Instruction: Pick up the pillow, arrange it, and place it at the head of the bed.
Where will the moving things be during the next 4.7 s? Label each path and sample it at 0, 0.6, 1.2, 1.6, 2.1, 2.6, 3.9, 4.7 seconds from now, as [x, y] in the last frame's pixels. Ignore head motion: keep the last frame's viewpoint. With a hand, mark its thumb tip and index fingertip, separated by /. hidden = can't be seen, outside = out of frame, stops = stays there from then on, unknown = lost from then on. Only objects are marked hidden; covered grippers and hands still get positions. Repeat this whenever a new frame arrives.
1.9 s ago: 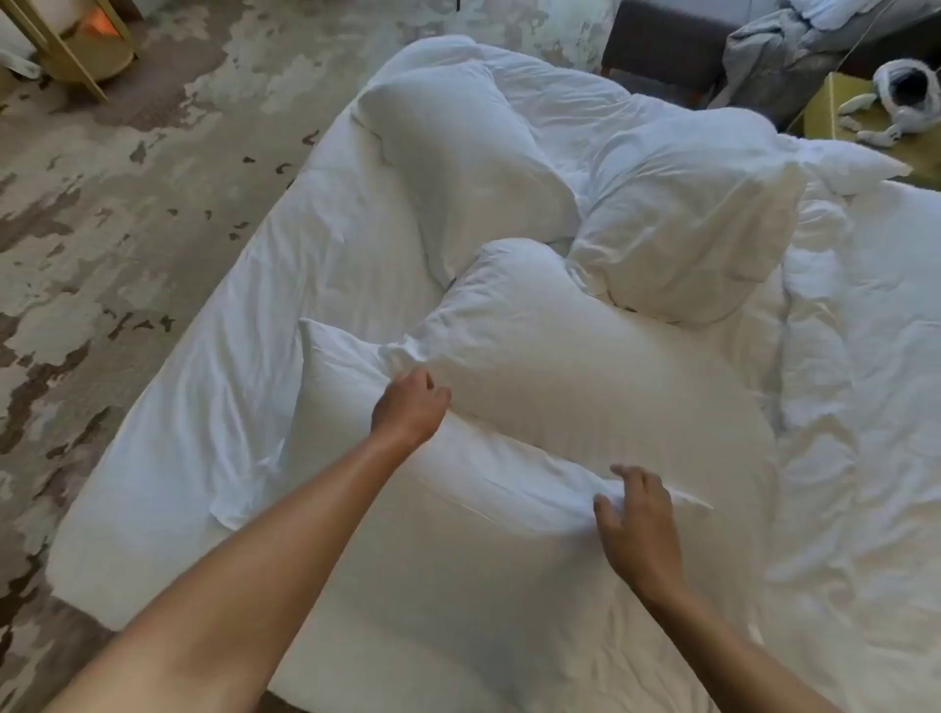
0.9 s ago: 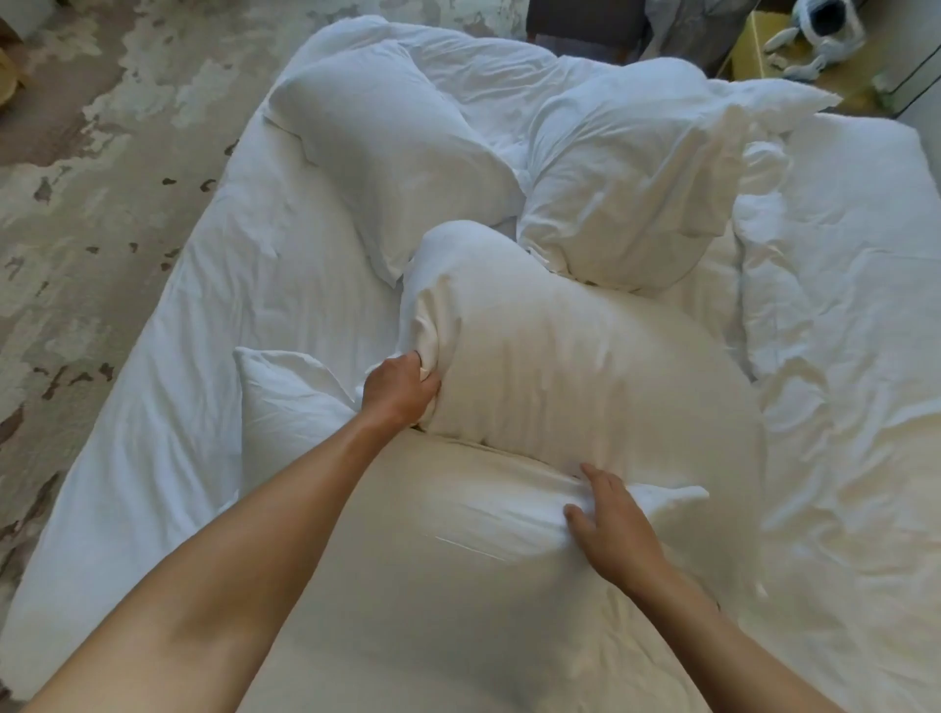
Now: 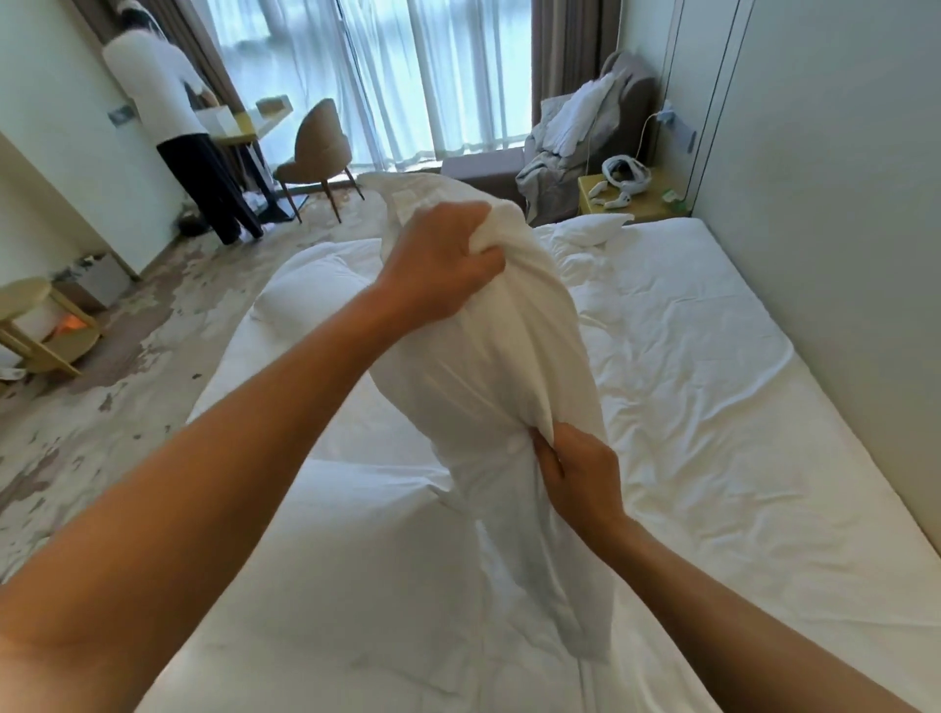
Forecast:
large white pillow: [500, 382] [553, 495] [571, 511] [583, 502] [595, 508] [613, 542] [638, 708] [613, 703]
left hand: [497, 252]/[477, 258] [538, 528]/[491, 498] [545, 556]/[555, 574] [552, 541]/[560, 562] [539, 490]/[542, 517] [558, 414]/[557, 429] [563, 551]/[562, 546] [534, 545]/[519, 567]
right hand: [544, 430]/[553, 459] [563, 458]/[570, 492] [570, 476]/[589, 445] [559, 481]/[558, 465] [578, 422]/[600, 428] [676, 420]/[705, 435] outside outside

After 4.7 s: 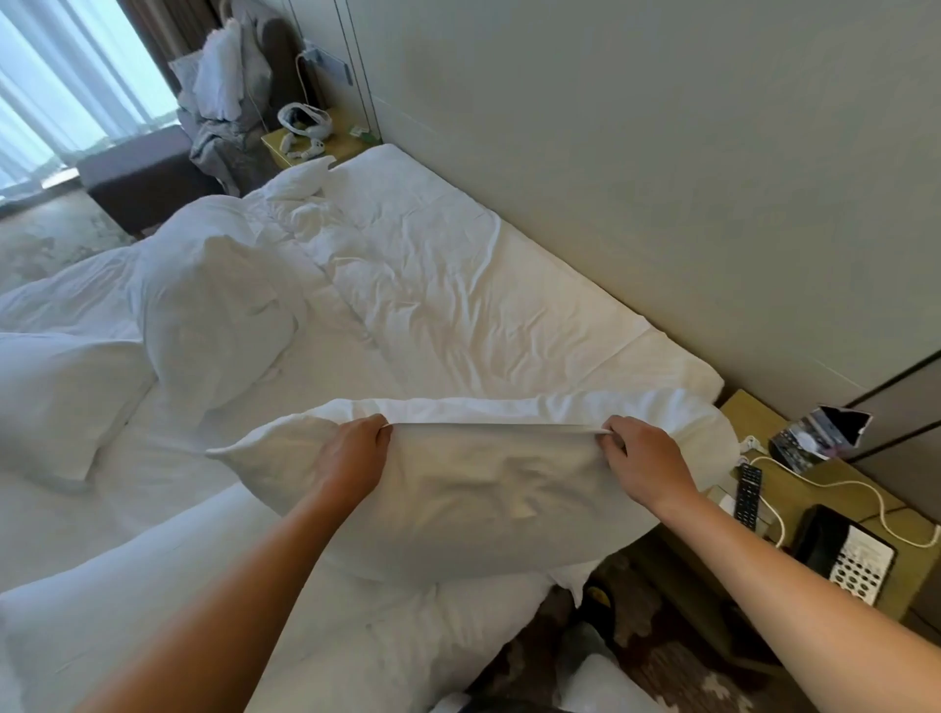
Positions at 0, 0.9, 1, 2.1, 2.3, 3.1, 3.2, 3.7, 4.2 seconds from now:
large white pillow: [493, 485] [634, 394] [684, 375] [714, 264] [670, 253] [638, 249] [637, 242] [619, 230] [629, 207]
left hand: [380, 424]/[379, 448] [499, 247]/[494, 281] [548, 224]/[545, 255] [629, 142]/[616, 165] [599, 156]/[591, 174] [572, 171]/[566, 186] [567, 159]/[560, 176] [554, 146]/[549, 161] [582, 104]/[578, 120]
right hand: [603, 434]/[607, 450] [789, 290]/[780, 311] [844, 279]/[836, 302] [836, 212]/[836, 235] [765, 228]/[766, 247] [718, 226]/[719, 243] [710, 218]/[712, 236] [691, 206]/[693, 225] [708, 174]/[701, 191]

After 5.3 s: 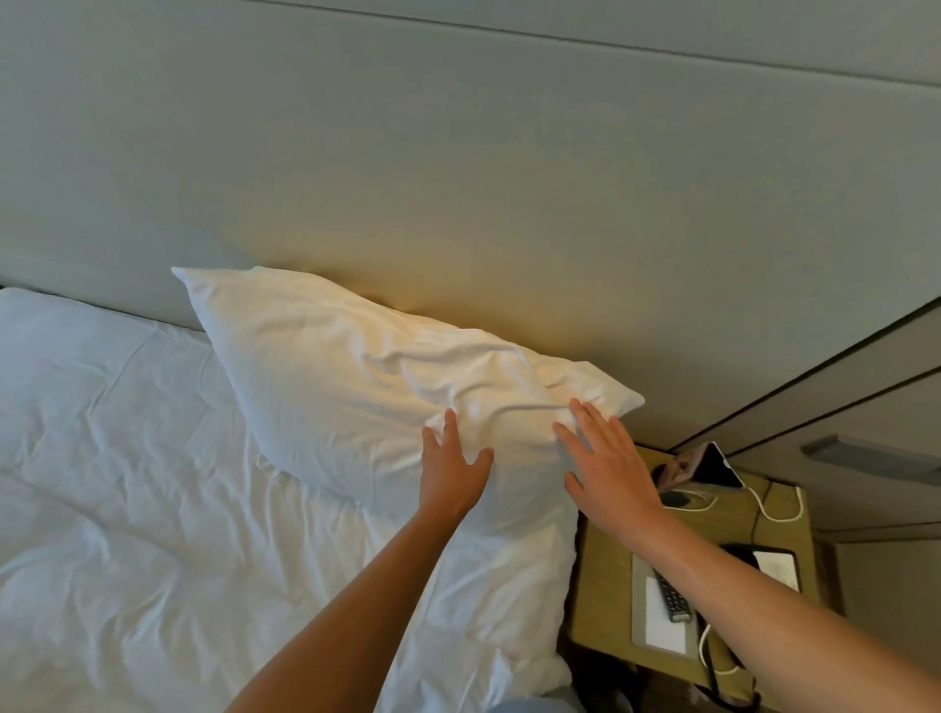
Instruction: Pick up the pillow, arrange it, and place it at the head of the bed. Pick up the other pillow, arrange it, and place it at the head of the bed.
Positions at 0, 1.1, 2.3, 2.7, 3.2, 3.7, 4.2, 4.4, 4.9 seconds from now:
large white pillow: [404, 397] [387, 356] stops
left hand: [489, 447]/[445, 411] outside outside unknown
right hand: [570, 470]/[561, 424] outside outside outside outside outside outside outside outside

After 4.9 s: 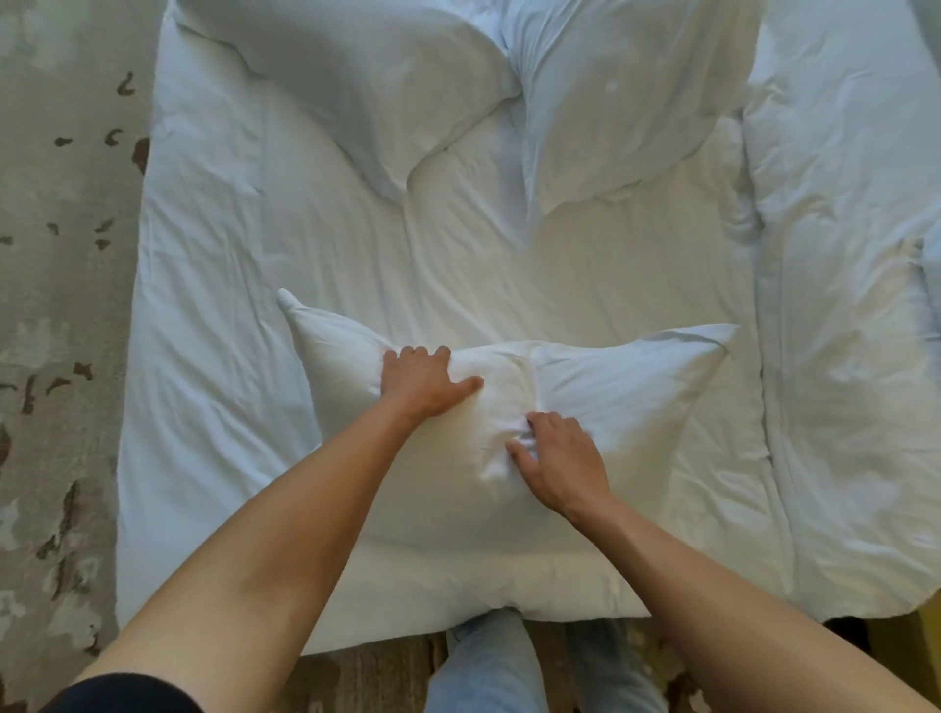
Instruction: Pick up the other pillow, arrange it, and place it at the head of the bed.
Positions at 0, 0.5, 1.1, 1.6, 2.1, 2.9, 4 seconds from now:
white pillow: [493, 434] [502, 482] [495, 519] [503, 523] [499, 541] [634, 608] outside
left hand: [481, 378]/[440, 364] [463, 502]/[424, 457] [455, 535]/[416, 496] [414, 511]/[407, 519] [400, 572]/[400, 557] [604, 620]/[600, 660] outside
right hand: [512, 441]/[529, 424] [567, 489]/[583, 424] [602, 545]/[597, 538] [628, 539]/[625, 561] [607, 583]/[609, 594] outside outside

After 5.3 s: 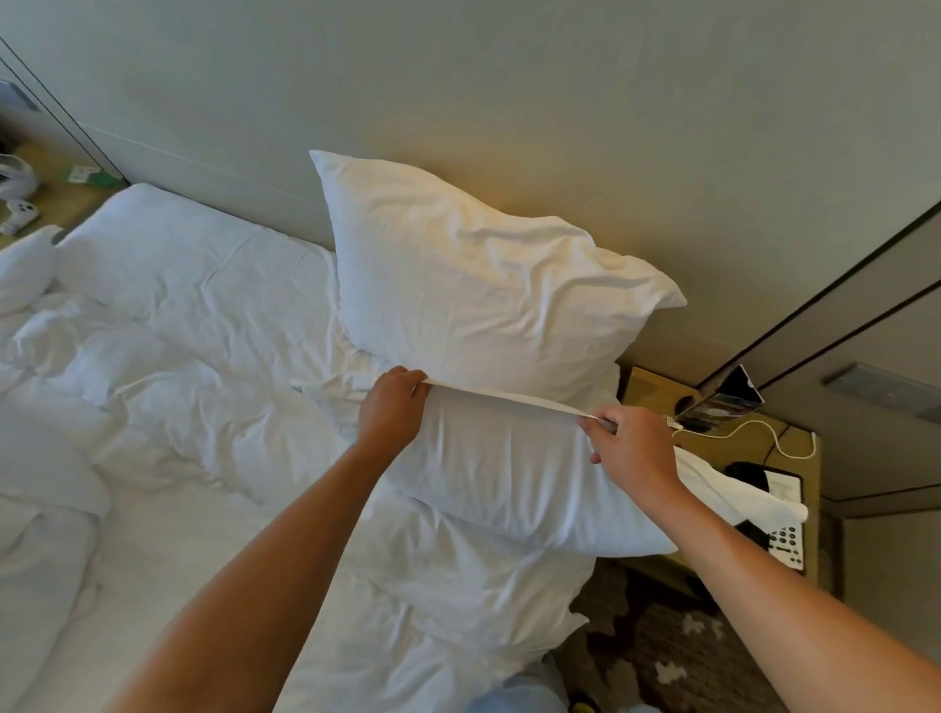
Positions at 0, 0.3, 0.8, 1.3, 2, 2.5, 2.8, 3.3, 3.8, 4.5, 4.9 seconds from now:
white pillow: [515, 470] [481, 433] [385, 406] [401, 362] [408, 370] [432, 381] [429, 394] [438, 382] [438, 368] [451, 365] [465, 388]
left hand: [421, 378]/[425, 385] [385, 341]/[390, 352] [281, 317]/[282, 325] [391, 391]/[350, 365] [433, 413]/[383, 391] [467, 421]/[416, 401] [452, 427]/[399, 419] [445, 417]/[392, 406] [477, 405]/[422, 401] [534, 416]/[481, 415] [493, 522]/[475, 522]
right hand: [582, 418]/[587, 441] [540, 389]/[544, 412] [431, 372]/[446, 397] [474, 315]/[480, 336] [488, 362]/[497, 380] [430, 362]/[452, 324] [406, 351]/[411, 347] [405, 318]/[409, 327] [460, 344]/[468, 331] [551, 375]/[546, 354] [540, 486]/[524, 460]

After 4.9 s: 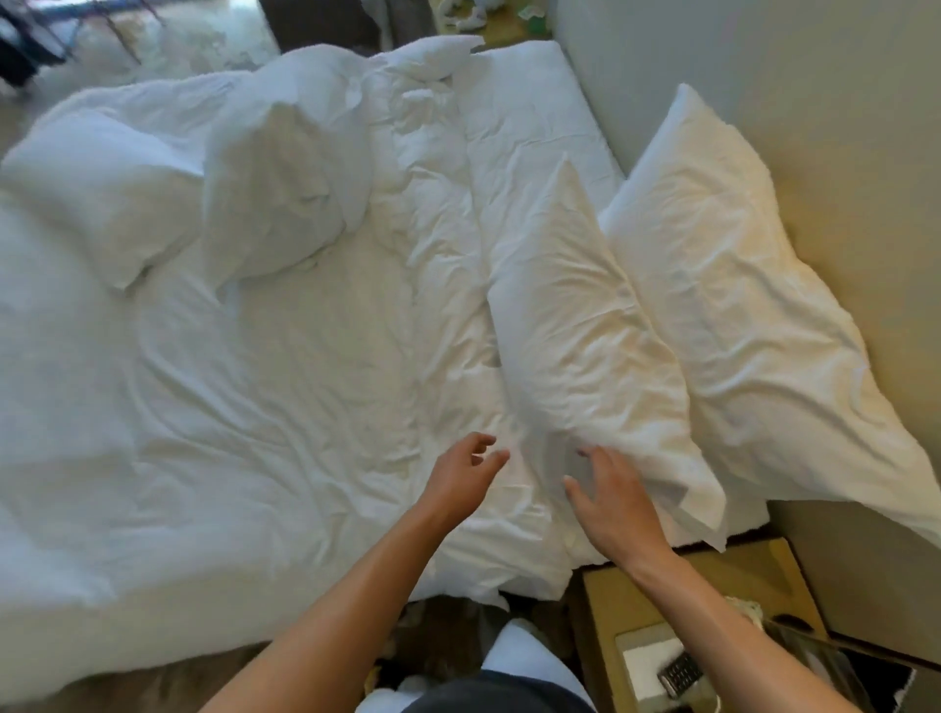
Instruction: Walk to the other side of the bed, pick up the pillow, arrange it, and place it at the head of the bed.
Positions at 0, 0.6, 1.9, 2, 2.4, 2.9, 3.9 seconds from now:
left hand: [505, 448]/[497, 439] outside outside outside outside outside outside
right hand: [565, 476]/[577, 450] outside outside outside outside outside outside

